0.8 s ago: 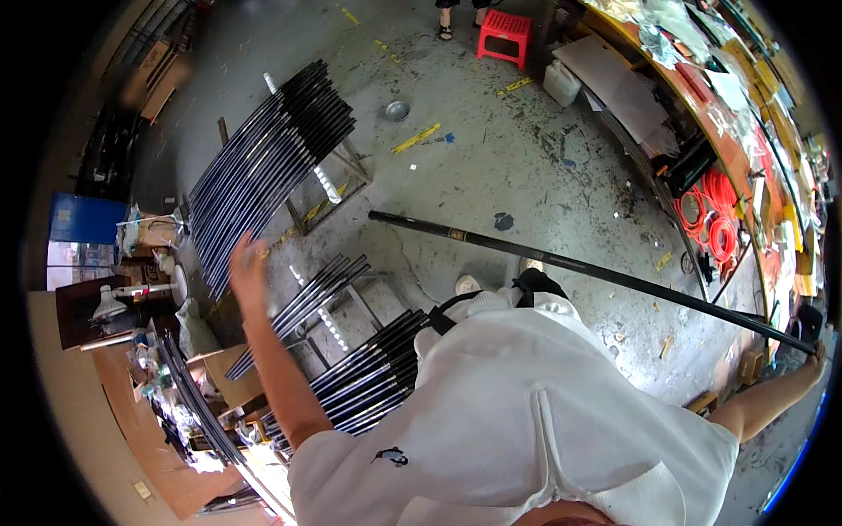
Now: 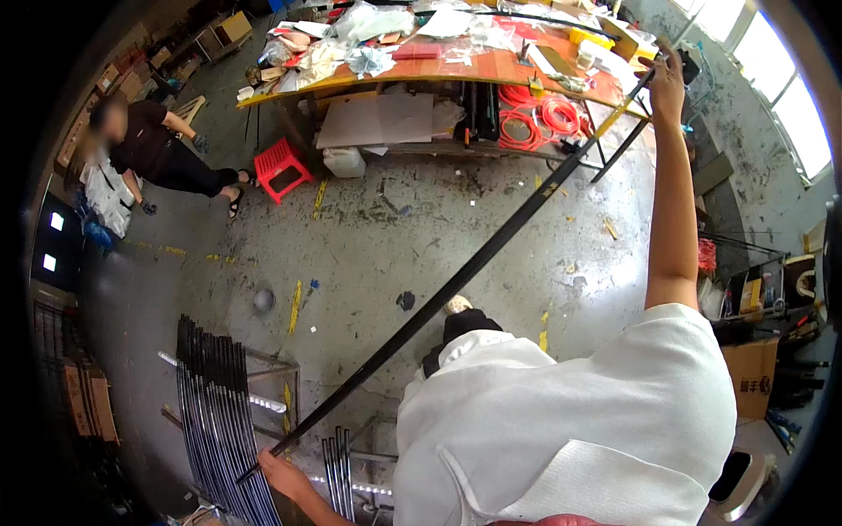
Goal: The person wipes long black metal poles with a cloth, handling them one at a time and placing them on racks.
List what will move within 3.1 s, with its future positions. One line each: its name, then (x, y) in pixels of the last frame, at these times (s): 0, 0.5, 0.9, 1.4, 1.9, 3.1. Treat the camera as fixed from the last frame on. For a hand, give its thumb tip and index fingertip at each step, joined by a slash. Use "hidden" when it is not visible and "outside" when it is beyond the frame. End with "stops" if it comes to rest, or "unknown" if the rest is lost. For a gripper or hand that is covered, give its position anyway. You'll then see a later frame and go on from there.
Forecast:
long black pole: (450, 289) (404, 347) (385, 394) (357, 423) (384, 444) hidden
thin gray inner rod: hidden (608, 134) (571, 220) (548, 237) (575, 242) (422, 222)
left hand: (275, 456)/(267, 450) (239, 492)/(230, 485) (236, 496)/(230, 490) (233, 512)/(227, 505) outside/(212, 523) outside
right hand: (657, 61)/(660, 50) (552, 197)/(554, 188) (535, 284)/(528, 268) (486, 320)/(491, 310) (500, 347)/(513, 330) (439, 223)/(456, 212)

